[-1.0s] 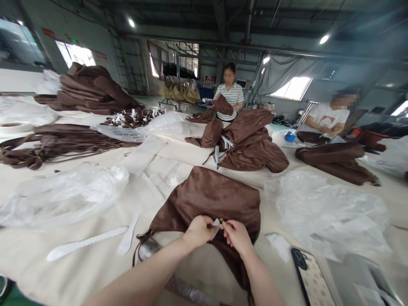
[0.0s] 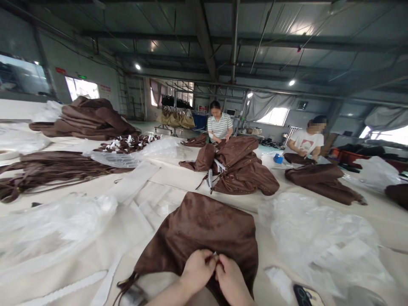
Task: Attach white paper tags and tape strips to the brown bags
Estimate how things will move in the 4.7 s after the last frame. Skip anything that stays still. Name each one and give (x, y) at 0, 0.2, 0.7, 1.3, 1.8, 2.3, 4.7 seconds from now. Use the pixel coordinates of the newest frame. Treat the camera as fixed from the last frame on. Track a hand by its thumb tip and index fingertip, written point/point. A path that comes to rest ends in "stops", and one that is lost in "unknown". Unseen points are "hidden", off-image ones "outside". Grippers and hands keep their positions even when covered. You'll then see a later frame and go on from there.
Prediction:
left hand: (215, 257)/(216, 270) (218, 255)/(217, 269) (213, 257)/(217, 267) (209, 255)/(215, 259) (212, 255)/(216, 262) (213, 260)/(216, 257) (208, 259)/(212, 259)
right hand: (220, 263)/(215, 268) (225, 266)/(218, 272) (216, 255)/(217, 263) (218, 251)/(216, 256) (215, 253)/(213, 259) (215, 254)/(216, 261) unknown

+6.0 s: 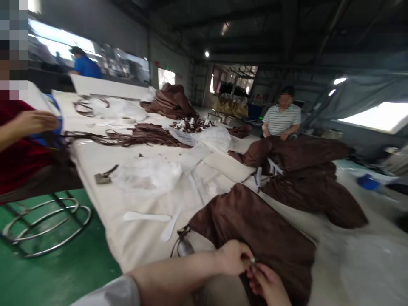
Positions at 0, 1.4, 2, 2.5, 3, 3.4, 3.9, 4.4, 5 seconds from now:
brown shoulder bag: (258, 228) (256, 230) (256, 226) (252, 223) (253, 223) (253, 222) (251, 222) (254, 230) (254, 238)
small white paper tag: (252, 261) (255, 260) (261, 268) (261, 276) (267, 269) (269, 264) hidden hidden hidden
left hand: (249, 267)/(256, 271) (253, 263)/(258, 268) (250, 253)/(257, 254) (266, 263)/(264, 260) (265, 258)/(265, 259) (268, 265)/(268, 261) (265, 254)/(273, 249) (242, 211)/(240, 195) (245, 218)/(242, 199)

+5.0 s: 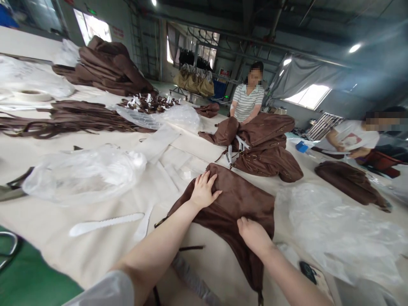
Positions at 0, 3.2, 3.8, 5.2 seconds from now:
brown shoulder bag: (229, 207) (233, 197) (233, 197) (238, 207)
long white paper sleeve: hidden (283, 240) (177, 238) (158, 259)
left hand: (220, 192)/(216, 176) (234, 200)/(234, 216) (184, 193)/(185, 199) (196, 239)/(186, 238)
right hand: (246, 226)/(241, 228) (294, 253)/(293, 254) (193, 244)/(192, 248) (214, 207)/(214, 207)

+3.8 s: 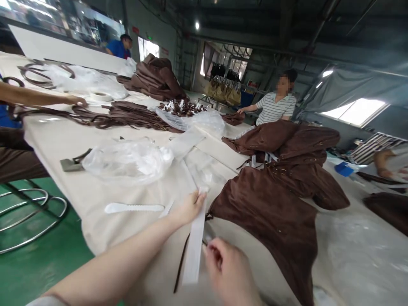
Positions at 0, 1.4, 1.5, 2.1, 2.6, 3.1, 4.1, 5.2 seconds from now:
brown shoulder bag: (271, 214) (276, 220) (276, 219) (279, 218) (280, 218) (285, 218) (275, 217) (273, 211)
long white paper sleeve: (195, 240) (177, 256) (177, 256) (175, 256) (176, 253) (178, 254) (173, 264) (177, 256)
left hand: (207, 193)/(206, 200) (217, 245)/(205, 241) (217, 246)/(203, 240) (215, 239)/(198, 235) (215, 235)/(199, 233) (214, 236)/(198, 242) (209, 230)/(201, 235) (201, 223)/(196, 228)
right hand: (211, 251)/(209, 255) (238, 216)/(238, 216) (236, 216)/(235, 216) (235, 217)/(235, 216) (216, 225)/(213, 227) (219, 220)/(213, 228) (222, 218)/(222, 216) (211, 213)/(214, 215)

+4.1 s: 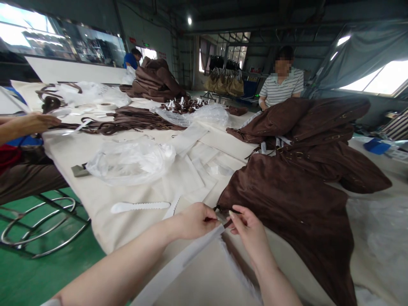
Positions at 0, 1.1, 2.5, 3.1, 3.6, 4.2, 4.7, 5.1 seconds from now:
long white paper sleeve: (178, 264) (183, 255) (190, 259) (193, 251) (193, 251) (193, 249) (188, 249) (193, 257)
left hand: (217, 225)/(208, 231) (208, 218)/(202, 224) (218, 211)/(220, 215) (209, 208)/(211, 215) (217, 209)/(209, 217) (215, 209)/(216, 221) (215, 208)/(211, 219) (220, 215)/(213, 222)
right hand: (231, 212)/(231, 209) (220, 206)/(223, 209) (222, 207)/(226, 212) (223, 206)/(228, 215) (223, 206)/(228, 217) (223, 207)/(226, 216) (222, 211)/(219, 216) (221, 208)/(221, 212)

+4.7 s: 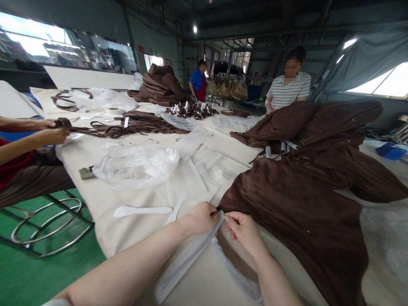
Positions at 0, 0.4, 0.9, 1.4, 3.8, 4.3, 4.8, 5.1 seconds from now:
brown shoulder bag: (300, 207) (301, 209) (301, 204) (301, 203) hidden (293, 202) (284, 200) (286, 202)
long white paper sleeve: (190, 257) (195, 266) (188, 255) (185, 249) hidden (182, 246) (178, 248) (179, 254)
left hand: (219, 214)/(214, 226) (223, 222)/(216, 229) (226, 219)/(223, 230) (229, 225)/(225, 232) unknown
right hand: (225, 217)/(223, 222) (225, 215)/(224, 218) (229, 207)/(231, 217) (228, 207)/(235, 222) unknown

